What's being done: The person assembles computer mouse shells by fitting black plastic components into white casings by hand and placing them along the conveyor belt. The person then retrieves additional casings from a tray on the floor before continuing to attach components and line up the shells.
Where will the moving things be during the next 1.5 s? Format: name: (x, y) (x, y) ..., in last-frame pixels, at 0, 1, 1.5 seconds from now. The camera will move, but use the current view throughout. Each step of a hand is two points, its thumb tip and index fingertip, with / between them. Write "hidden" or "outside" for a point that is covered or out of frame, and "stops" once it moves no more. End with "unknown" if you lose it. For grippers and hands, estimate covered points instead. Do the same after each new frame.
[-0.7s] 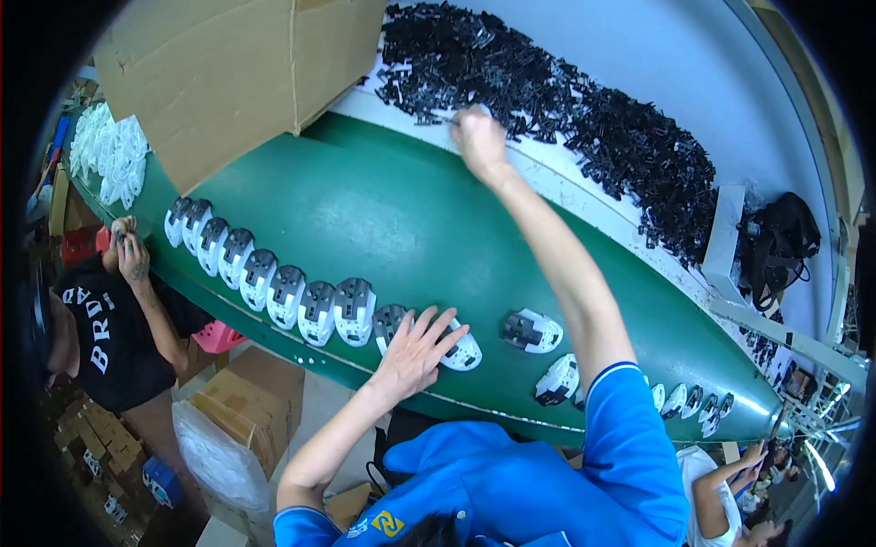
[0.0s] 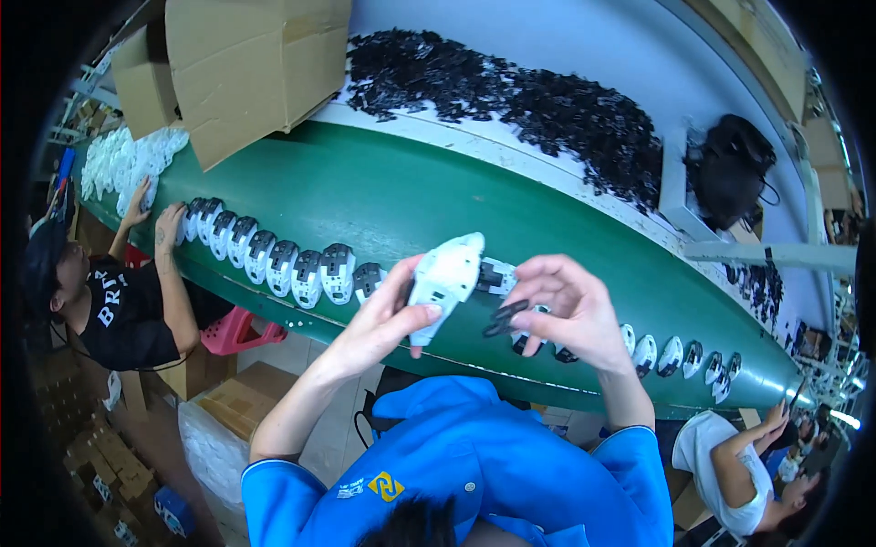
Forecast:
white mouse shell: (443, 283) (553, 404) (564, 399)
small black plastic components: (506, 317) (542, 458) (555, 452)
left hand: (432, 311)/(432, 261) (525, 471)/(539, 352) (535, 467)/(552, 348)
right hand: (516, 318)/(510, 281) (558, 456)/(560, 460) (567, 448)/(568, 452)

